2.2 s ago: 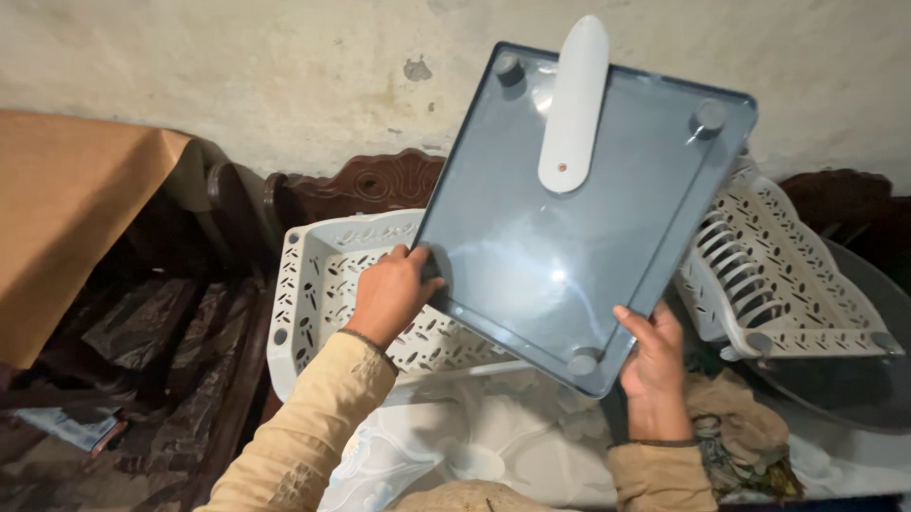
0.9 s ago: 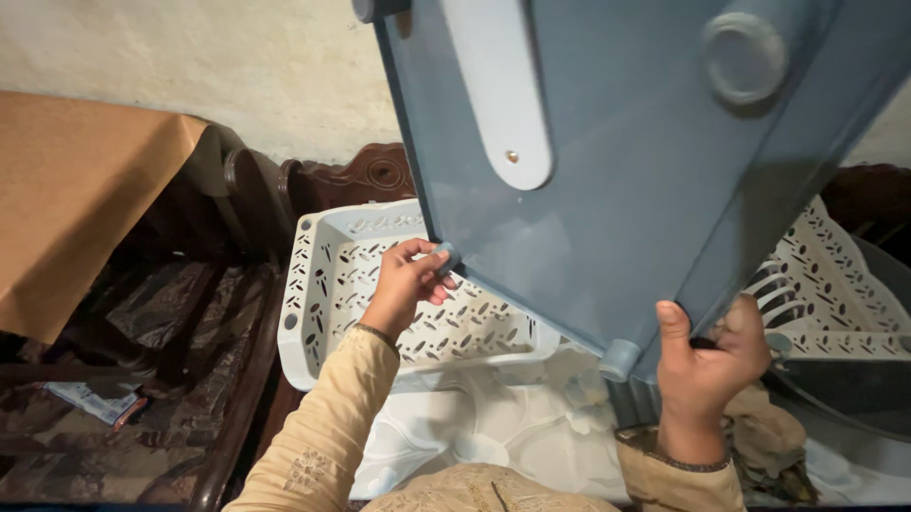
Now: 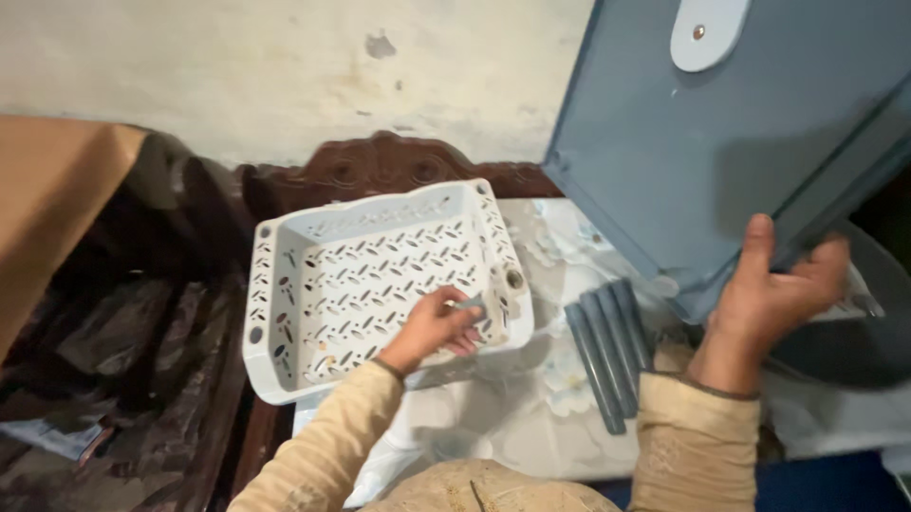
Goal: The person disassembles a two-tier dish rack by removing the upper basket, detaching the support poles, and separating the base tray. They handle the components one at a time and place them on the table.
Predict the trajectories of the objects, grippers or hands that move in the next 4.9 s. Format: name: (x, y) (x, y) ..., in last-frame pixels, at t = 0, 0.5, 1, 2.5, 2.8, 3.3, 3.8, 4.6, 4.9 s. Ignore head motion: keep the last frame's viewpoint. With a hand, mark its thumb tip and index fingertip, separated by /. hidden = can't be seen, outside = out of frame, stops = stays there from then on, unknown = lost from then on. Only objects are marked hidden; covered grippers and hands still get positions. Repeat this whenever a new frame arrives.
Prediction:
gray drip tray with white spout: (719, 128) (705, 173) (628, 167) (419, 172) (392, 152) (393, 194) (428, 230) (413, 265) (413, 297)
small gray foot cap: (471, 306) (514, 353) (547, 390) stops
small gray foot cap: (666, 286) (681, 300) (630, 297) (553, 226) (530, 264) (530, 334) (530, 382) stops
small gray foot cap: hidden hidden hidden (460, 59) (468, 58) (481, 57) (563, 111) (487, 156) (444, 181)
small gray foot cap: hidden hidden (862, 99) (551, 189) (562, 188) (554, 232) (574, 309) (553, 342) (580, 304)
left hand: (474, 308)/(472, 305) (561, 382)/(562, 380) (553, 289)/(562, 271) (367, 219)/(358, 213) (297, 244)/(299, 236) (297, 267)/(302, 260) (310, 290)/(317, 272) (257, 252)/(181, 216) (425, 143)/(395, 121)
right hand: (757, 217)/(785, 218) (757, 253)/(759, 245) (694, 244)/(685, 230) (567, 170)/(567, 160) (530, 264)/(542, 240) (541, 371)/(548, 359) (631, 194)/(654, 177) (510, 130)/(557, 150) (427, 186)/(459, 167)

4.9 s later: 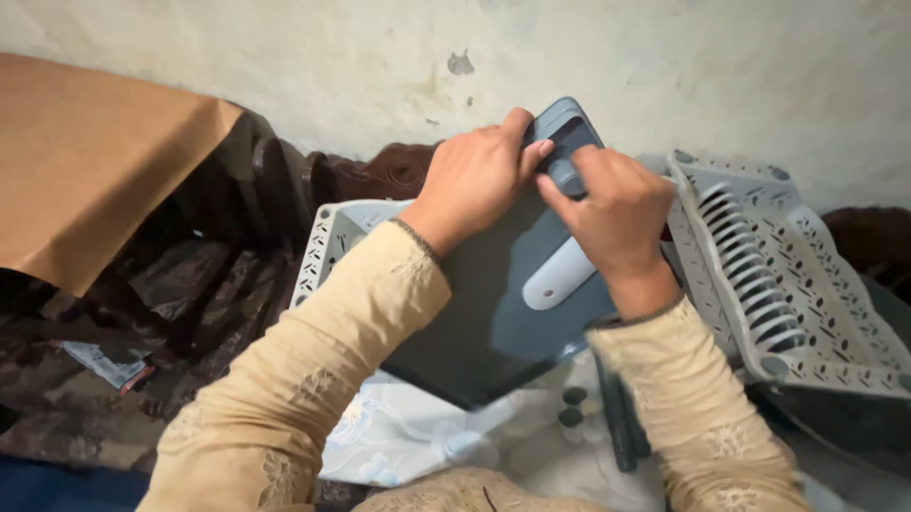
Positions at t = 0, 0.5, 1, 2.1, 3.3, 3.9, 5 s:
gray drip tray with white spout: (505, 277) (570, 260) (537, 293) (446, 288) (594, 248) (628, 264) (505, 185)
small gray foot cap: (567, 175) (580, 157) (670, 197) (581, 370) stops
small gray foot cap: (661, 303) (756, 215) hidden (560, 190) (566, 155) (555, 149) (894, 153)
left hand: (548, 145)/(522, 124) (538, 133)/(510, 105) (493, 160)/(472, 142) (325, 183)/(332, 176) (529, 120)/(506, 99) (519, 121)/(510, 142) (424, 117)/(410, 100)
right hand: (541, 181)/(577, 168) (550, 142)/(578, 135) (619, 201)/(647, 160) (588, 340)/(595, 329) (527, 154)/(567, 135) (522, 162)/(561, 129) (846, 192)/(822, 175)

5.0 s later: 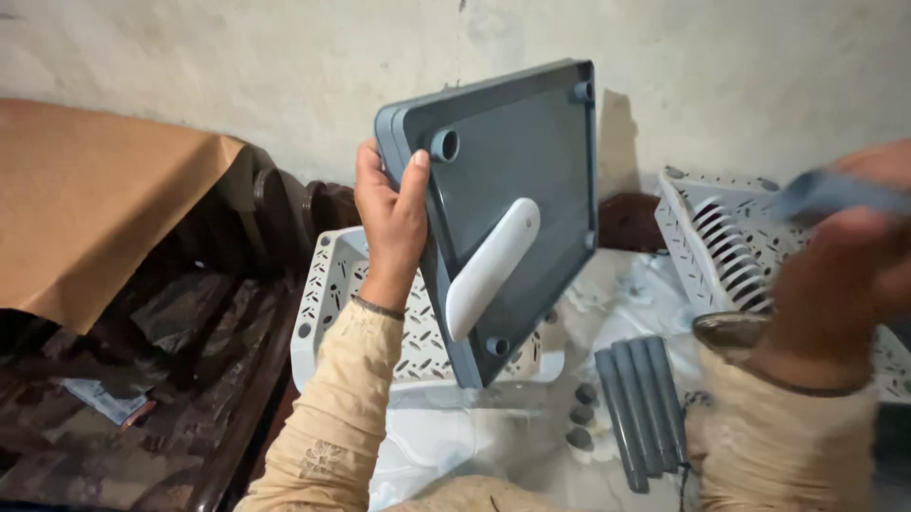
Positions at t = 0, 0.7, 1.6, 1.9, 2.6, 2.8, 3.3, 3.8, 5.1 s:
gray drip tray with white spout: (498, 213) (476, 239) (508, 241) (522, 203) (503, 204) (496, 210) (488, 234) (506, 260) (596, 263)
small gray foot cap: (826, 196) (635, 375) (608, 435) stops
left hand: (418, 152)/(404, 137) (354, 188)/(360, 175) (350, 202)/(364, 193) (452, 230)/(431, 214) (438, 201)/(415, 178) (404, 167)/(388, 152) (338, 156)/(350, 143) (356, 167)/(369, 155) (617, 413)/(668, 403)
right hand: (817, 214)/(798, 196) (626, 381)/(631, 364) (637, 359)/(645, 348) (496, 310)/(560, 248) (513, 335)/(547, 250) (534, 317)/(549, 242) (606, 272)/(648, 233) (616, 265)/(641, 231) (689, 346)/(680, 316)

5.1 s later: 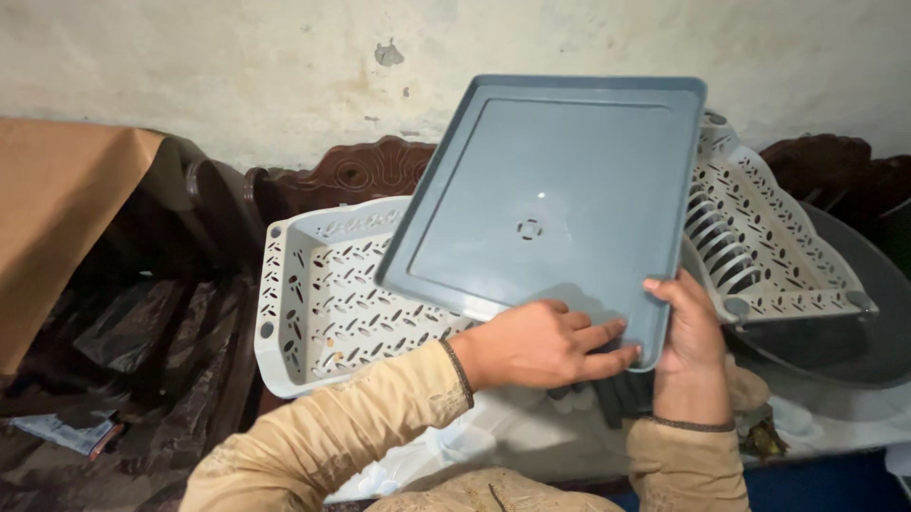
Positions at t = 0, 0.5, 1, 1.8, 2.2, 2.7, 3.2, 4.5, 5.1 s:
gray drip tray with white spout: (555, 213) (716, 200) (717, 171) (565, 121) (557, 98) (547, 151) (547, 172) stops
white perforated basket: (363, 296) (363, 296) (363, 296) (428, 255) (420, 262) (426, 252) (499, 172) (419, 317) (428, 298)
short flared gray leg: hidden hidden hidden hidden hidden hidden hidden (561, 402) (540, 393)
left hand: (589, 362)/(636, 346) (494, 351)/(493, 345) (457, 348)/(460, 346) (425, 365)/(413, 349) (425, 380)/(432, 372) (445, 399)/(454, 387) (456, 337)/(467, 320) (320, 284)/(332, 293) (517, 344)/(519, 309)
right hand: (655, 283)/(645, 254) (771, 301)/(776, 262) (781, 263)/(802, 228) (622, 117)/(630, 89) (608, 87)/(615, 64) (593, 113)/(592, 101) (617, 102)/(620, 64) (526, 374)/(525, 350) (556, 372)/(530, 368)

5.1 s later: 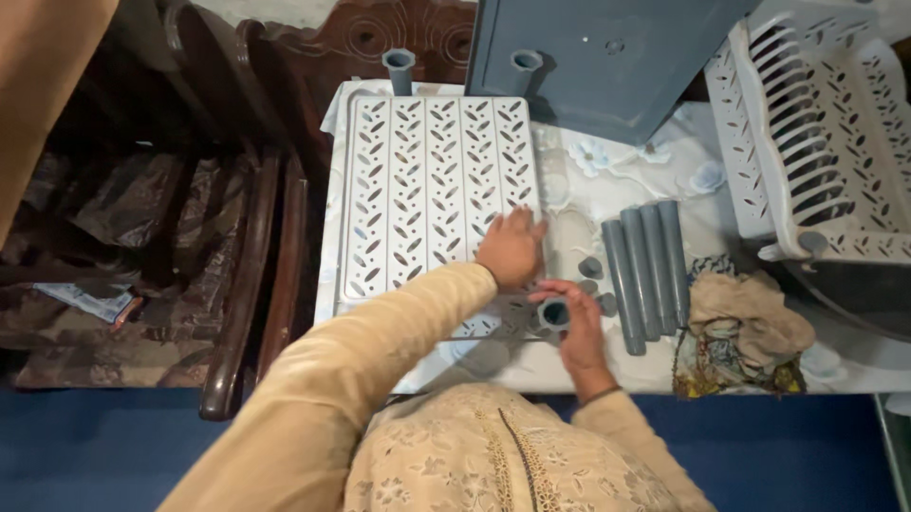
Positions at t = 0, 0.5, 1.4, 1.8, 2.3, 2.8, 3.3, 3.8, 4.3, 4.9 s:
short flared gray leg: (554, 313) (547, 317) (651, 250) (590, 240) (610, 200) (582, 201) (566, 216) stops
left hand: (535, 261)/(541, 223) (546, 261)/(546, 232) (542, 259)/(543, 228) (540, 265)/(541, 230) (539, 262)/(539, 226) (539, 259)/(537, 224) (538, 247)/(536, 215) (376, 247)/(346, 212) (393, 245)/(361, 208) (327, 210)/(283, 204)
right hand: (575, 294)/(546, 286) (561, 277)/(546, 298) (690, 205)/(659, 203) (578, 256)/(580, 224) (588, 211)/(612, 182) (578, 238)/(582, 213) (591, 185)/(598, 175) (424, 326)/(401, 280) (368, 338)/(375, 317) (351, 325)/(357, 310)

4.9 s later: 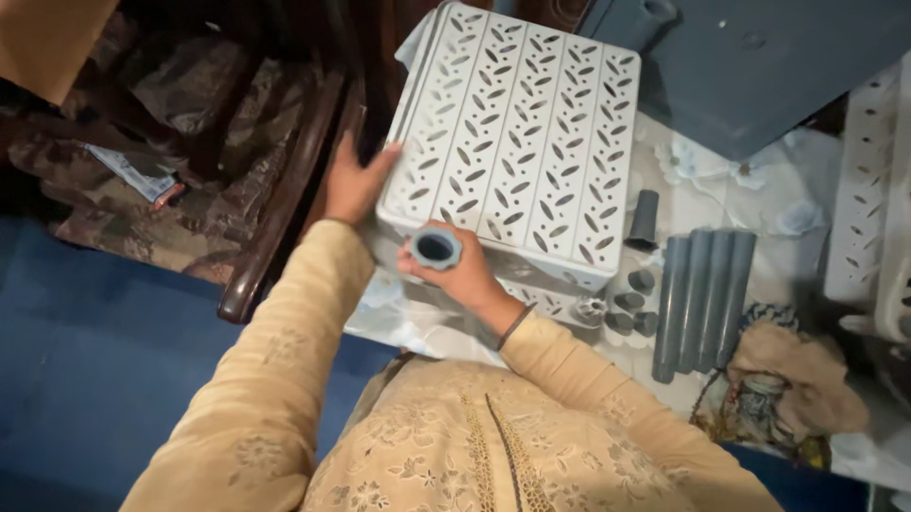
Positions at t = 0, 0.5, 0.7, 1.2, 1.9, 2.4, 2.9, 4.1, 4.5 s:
white perforated basket: (515, 154) (500, 160) (517, 170) (507, 181) (503, 166) (475, 156) (430, 180) (459, 157) (461, 156)
short flared gray leg: (436, 249) (406, 219) (413, 216) (395, 196) (393, 160) (387, 107) (533, 150) (685, 218) (674, 215)
left hand: (398, 143)/(350, 125) (365, 155)/(359, 168) (373, 153)/(363, 163) (349, 127)/(343, 139) (338, 131)/(349, 129) (301, 125)/(321, 145) (280, 162)/(293, 173) (521, 251)/(517, 190) (503, 240)/(517, 189)
right hand: (400, 271)/(410, 257) (367, 223)/(387, 220) (365, 215)/(383, 216) (359, 178)/(375, 174) (353, 143)/(375, 128) (383, 33)/(392, 32) (508, 146)/(525, 88) (692, 226)/(709, 197) (677, 216)/(695, 181)

